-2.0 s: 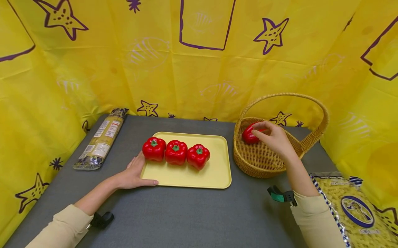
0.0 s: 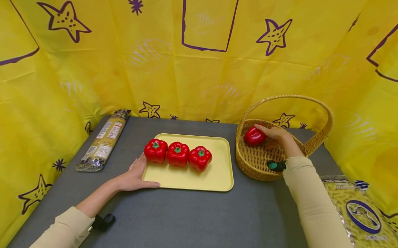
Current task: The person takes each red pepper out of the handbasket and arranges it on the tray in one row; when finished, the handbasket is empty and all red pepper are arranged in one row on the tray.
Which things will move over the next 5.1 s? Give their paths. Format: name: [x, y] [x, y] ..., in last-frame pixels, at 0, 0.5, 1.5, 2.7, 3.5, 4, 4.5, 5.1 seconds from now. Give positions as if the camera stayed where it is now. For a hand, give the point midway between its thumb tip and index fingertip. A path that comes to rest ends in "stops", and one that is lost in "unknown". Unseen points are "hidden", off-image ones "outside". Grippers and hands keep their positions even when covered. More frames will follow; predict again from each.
red bell pepper: [255, 136] [255, 136] [254, 137] [254, 143] [245, 144] [234, 151] [227, 155] [224, 159]
right hand: [261, 130] [259, 129] [256, 131] [255, 138] [245, 141] [231, 149] [223, 156] [219, 161]

